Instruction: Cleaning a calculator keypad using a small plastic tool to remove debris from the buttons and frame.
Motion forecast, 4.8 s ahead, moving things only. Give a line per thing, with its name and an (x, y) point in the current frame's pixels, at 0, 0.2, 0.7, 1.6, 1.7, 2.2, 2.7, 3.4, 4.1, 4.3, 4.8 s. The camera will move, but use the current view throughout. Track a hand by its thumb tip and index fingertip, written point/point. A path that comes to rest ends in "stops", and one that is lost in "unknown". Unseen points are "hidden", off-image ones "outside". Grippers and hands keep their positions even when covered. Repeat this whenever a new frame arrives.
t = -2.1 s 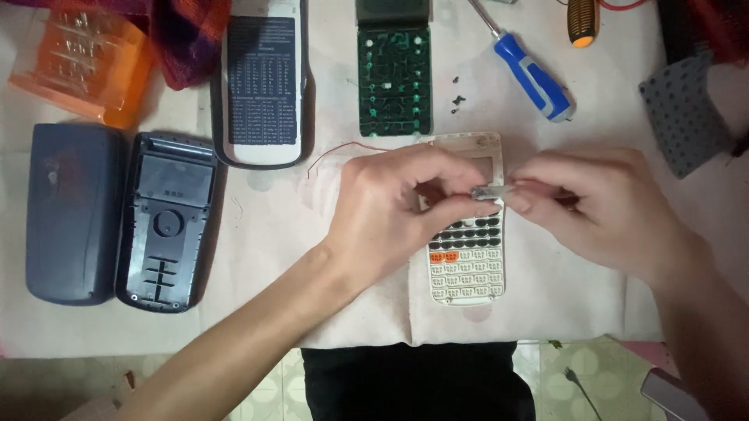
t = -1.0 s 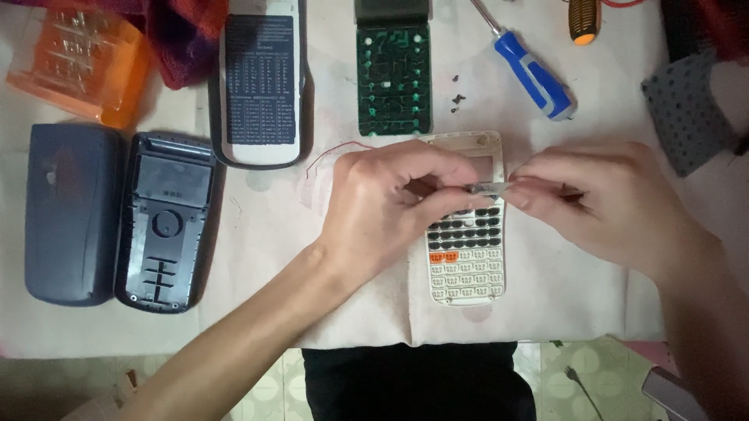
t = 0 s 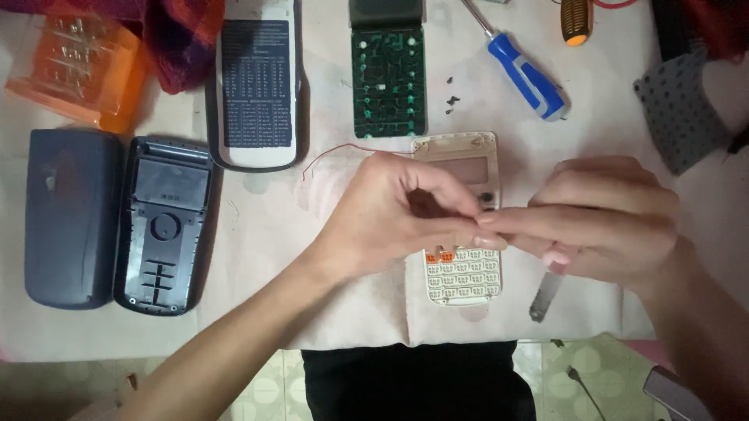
pink-handled craft knife: (556, 260) (553, 253) (511, 230) (513, 234) (505, 236) (495, 238) (484, 230) (496, 248) (491, 241) (485, 233) (477, 229)
left hand: (493, 245)/(488, 230) (494, 244)/(490, 226) (462, 166)/(427, 185) (452, 160)/(427, 185) (447, 153)/(438, 158) (441, 139)/(436, 134) (444, 143)/(441, 136) (433, 157)/(438, 140) (439, 150)/(442, 143) stops
right hand: (525, 244)/(488, 215) (526, 238)/(490, 209) (481, 232)/(470, 229) (486, 241)/(469, 223) (473, 232)/(464, 222) (470, 222)/(460, 229) (472, 221)/(456, 226) (465, 231)/(452, 234) (464, 235)/(452, 224) (457, 232)/(453, 224) (461, 221)/(458, 222)

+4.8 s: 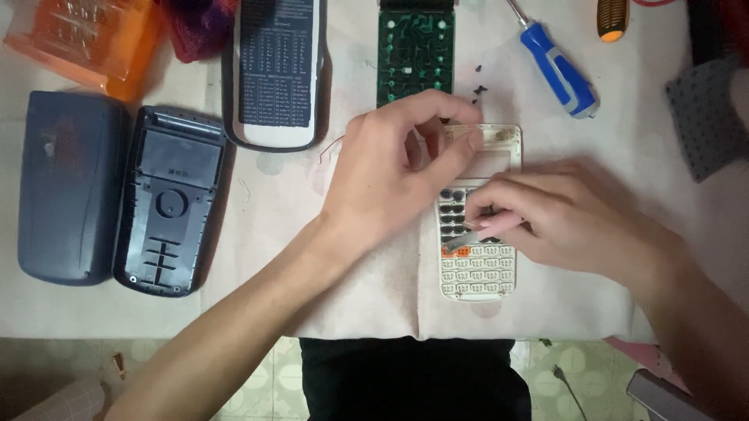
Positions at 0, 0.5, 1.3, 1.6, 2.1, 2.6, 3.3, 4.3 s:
pink-handled craft knife: (500, 223) (494, 228) (495, 224) (498, 220) (576, 188) (574, 162) (555, 159) (613, 261)
small black calculator key: hidden hidden hidden hidden (510, 192) (539, 201) (533, 174) (533, 194)
left hand: (476, 138)/(482, 127) (477, 135)/(480, 122) (472, 137)/(480, 119) (476, 135)/(481, 122) (483, 137)/(486, 115) (530, 213)/(536, 180) (528, 182)/(544, 159) (522, 213)/(529, 192)
right hand: (483, 214)/(481, 215) (481, 226)/(485, 218) (485, 222)/(483, 212) (489, 217)/(480, 209) (515, 201)/(515, 185) (545, 192)/(527, 199) (536, 166)/(540, 206) (584, 239)/(542, 188)

